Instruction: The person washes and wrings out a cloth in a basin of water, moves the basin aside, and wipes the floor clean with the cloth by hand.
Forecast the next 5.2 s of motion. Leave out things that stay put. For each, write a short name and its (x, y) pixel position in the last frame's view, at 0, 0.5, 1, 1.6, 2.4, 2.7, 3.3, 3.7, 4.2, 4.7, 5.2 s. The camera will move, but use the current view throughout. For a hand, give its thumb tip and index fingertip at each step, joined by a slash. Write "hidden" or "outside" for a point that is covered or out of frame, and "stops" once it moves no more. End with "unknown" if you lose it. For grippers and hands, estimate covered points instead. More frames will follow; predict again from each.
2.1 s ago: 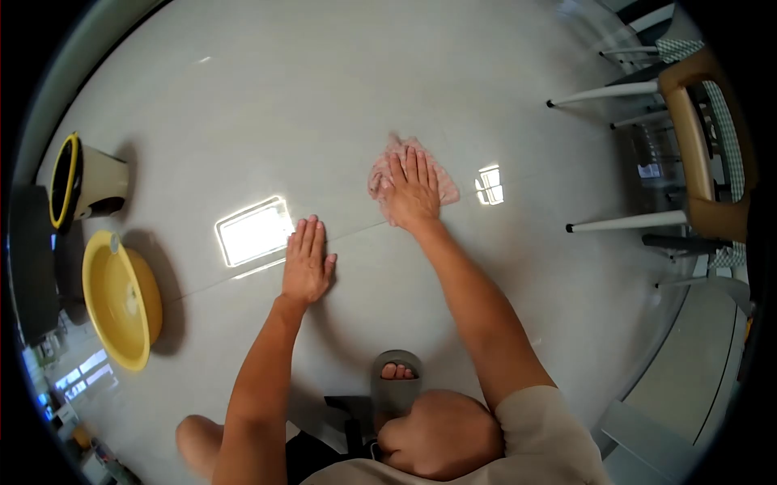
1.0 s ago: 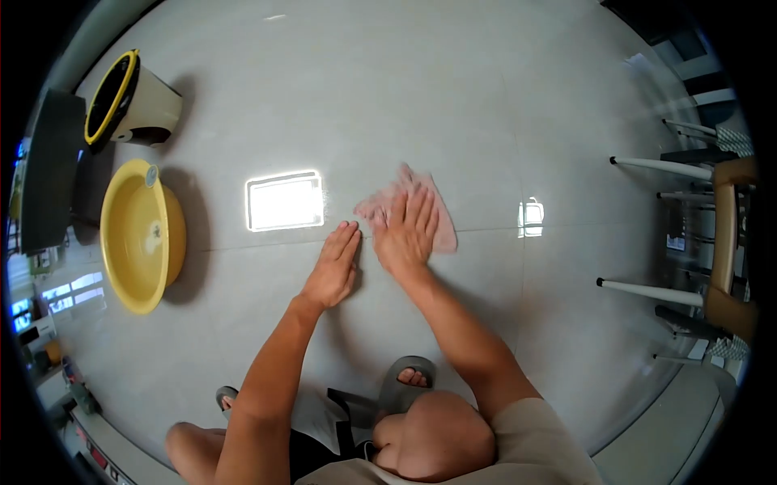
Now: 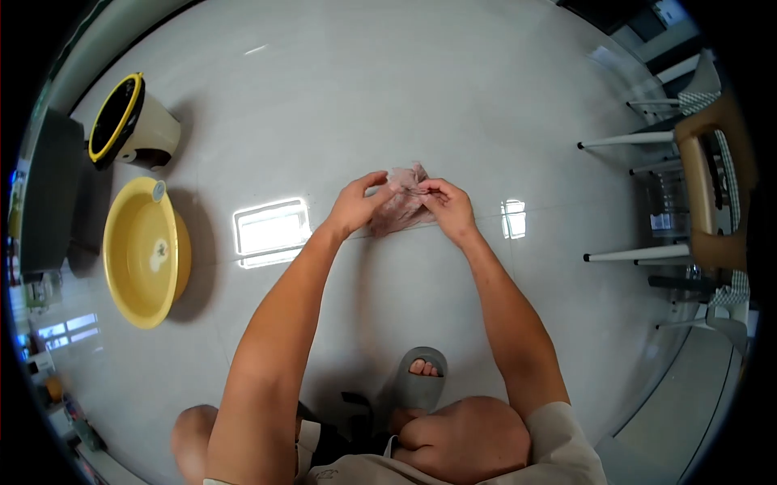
pink cloth: (404, 200) (424, 199) (418, 221) (446, 205) (431, 241) (430, 238) (469, 184) (444, 220) (444, 214) (442, 220) (494, 244)
left hand: (387, 186)/(386, 178) (373, 170)/(385, 170) (356, 166)/(367, 172) (411, 195)/(406, 199) (398, 301)/(403, 294) (396, 254)/(393, 257) (432, 193)/(430, 201) (409, 201)/(411, 206) (377, 245)/(390, 236) (360, 237)/(372, 229) (377, 250)/(390, 245)
right hand: (422, 197)/(418, 186) (475, 202)/(476, 190) (481, 208)/(488, 193) (436, 273)/(433, 255) (442, 293)/(433, 283) (447, 266)/(442, 257) (492, 228)/(480, 216) (461, 224)/(461, 218) (435, 203)/(447, 178) (448, 203)/(454, 187) (488, 264)/(490, 253)

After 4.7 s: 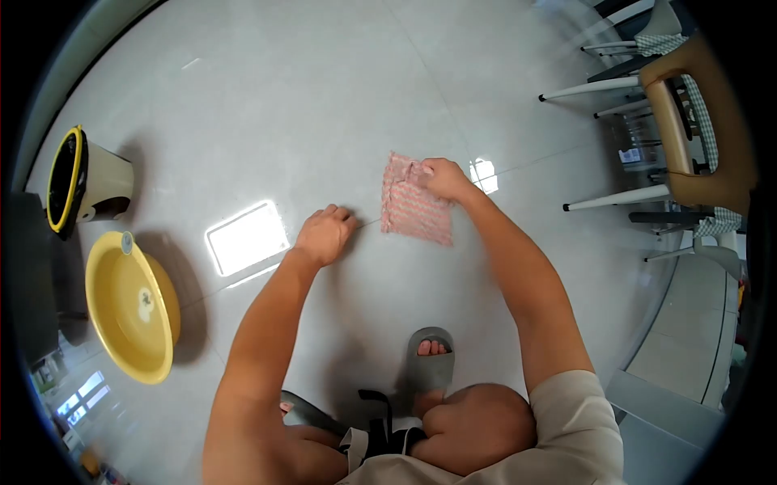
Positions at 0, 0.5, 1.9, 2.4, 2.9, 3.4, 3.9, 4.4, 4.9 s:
pink cloth: (416, 200) (475, 219) (420, 232) (445, 220) (425, 249) (400, 210) (372, 224) (355, 267) (342, 285)
left hand: (339, 236)/(349, 225) (359, 245)/(370, 237) (315, 229)/(320, 217) (313, 231)/(318, 217) (313, 232)/(319, 216) (313, 232)/(315, 226) (295, 236)/(297, 232) (265, 241)/(266, 238) (240, 265)/(248, 254)
right hand: (420, 183)/(422, 164) (473, 240)/(473, 228) (394, 231)/(404, 209) (423, 214)/(431, 197) (401, 246)/(415, 221) (369, 207)/(386, 179) (339, 225)/(356, 196) (318, 266)/(339, 238) (309, 298)/(319, 266)

